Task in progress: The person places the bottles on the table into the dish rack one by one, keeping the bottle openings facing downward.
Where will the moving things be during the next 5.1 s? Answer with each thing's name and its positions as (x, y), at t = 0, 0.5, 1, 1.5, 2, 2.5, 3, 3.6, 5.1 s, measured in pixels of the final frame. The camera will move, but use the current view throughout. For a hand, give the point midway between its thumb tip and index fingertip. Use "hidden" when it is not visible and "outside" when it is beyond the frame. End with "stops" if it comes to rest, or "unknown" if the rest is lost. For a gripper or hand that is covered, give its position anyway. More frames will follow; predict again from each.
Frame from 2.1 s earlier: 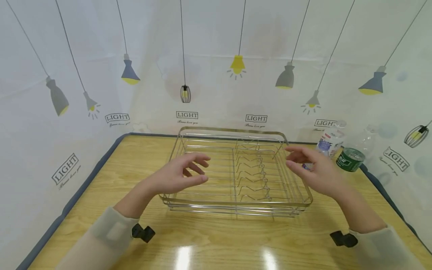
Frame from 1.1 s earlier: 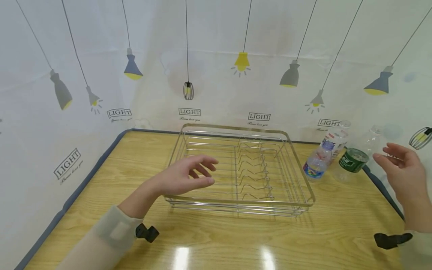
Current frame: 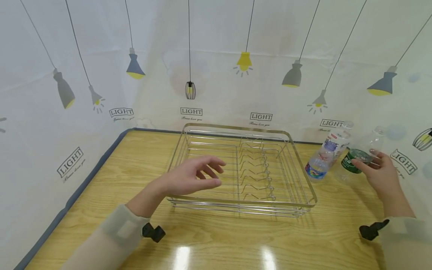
clear plastic bottle with green label: (358, 158) (367, 157) (386, 149) (372, 138) (320, 146) (273, 155) (255, 169) (253, 171) (246, 165)
left hand: (224, 172) (227, 173) (229, 174) (229, 173) (233, 173) (238, 166) (242, 164) (238, 163) (222, 160)
right hand: (357, 153) (363, 150) (378, 140) (363, 133) (316, 143) (272, 156) (253, 168) (251, 169) (269, 163)

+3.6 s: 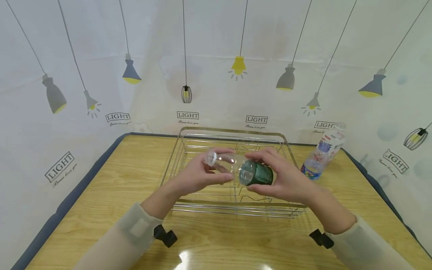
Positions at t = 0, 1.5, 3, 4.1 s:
clear plastic bottle with green label: (248, 170) (241, 165) (240, 163) (238, 153)
left hand: (234, 165) (218, 161) (229, 164) (231, 157)
right hand: (247, 170) (265, 163) (263, 151) (252, 147)

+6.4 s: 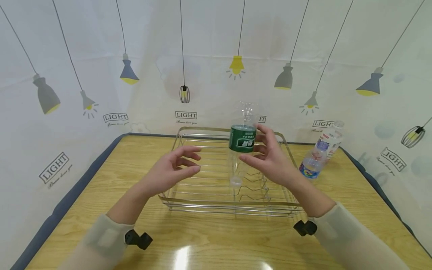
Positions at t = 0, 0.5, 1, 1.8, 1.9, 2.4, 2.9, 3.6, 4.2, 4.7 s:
clear plastic bottle with green label: (242, 143) (243, 140) (240, 133) (225, 114) (223, 112) (210, 106) (200, 106) (195, 116) (190, 130) (191, 130)
left hand: (201, 159) (171, 160) (174, 171) stops
right hand: (247, 140) (248, 137) (245, 129) (231, 111) (228, 109) (215, 104) (206, 105) (200, 114) (195, 126) (197, 129)

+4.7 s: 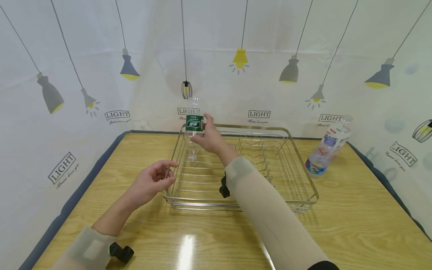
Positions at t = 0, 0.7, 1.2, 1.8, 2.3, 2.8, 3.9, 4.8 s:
right hand: (200, 126) (197, 128) (200, 125) (201, 106) (223, 98) (274, 109) (331, 135) (322, 151)

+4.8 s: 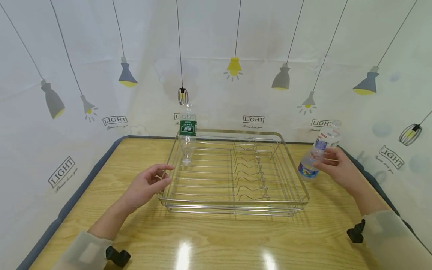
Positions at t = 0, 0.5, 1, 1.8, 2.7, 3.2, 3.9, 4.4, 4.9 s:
small clear bottle with blue label and purple neck: (312, 161) (312, 161) (313, 156) (314, 142) (277, 148) (260, 157) (249, 168) (248, 169) (242, 166)
left hand: (175, 172) (174, 173) (173, 171) (172, 162) (210, 165) (227, 165) (238, 163) (238, 165) (231, 166)
right hand: (314, 154) (310, 157) (312, 152) (312, 138) (277, 146) (260, 153) (249, 167) (247, 169) (251, 166)

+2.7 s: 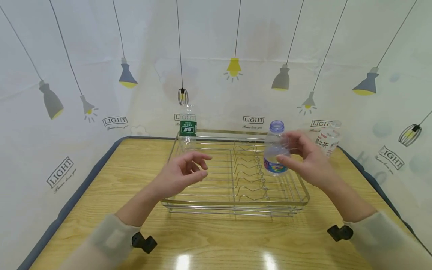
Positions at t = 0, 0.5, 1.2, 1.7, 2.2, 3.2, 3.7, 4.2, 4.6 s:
small clear bottle with blue label and purple neck: (276, 150) (259, 160) (248, 171) (246, 172) (241, 169) (237, 167) (237, 168) (238, 166) (232, 156)
left hand: (210, 165) (227, 166) (238, 164) (238, 166) (231, 167) (225, 168) (234, 168) (233, 163) (227, 154)
right hand: (277, 147) (260, 154) (248, 168) (246, 169) (250, 167) (258, 161) (254, 160) (254, 154) (253, 151)

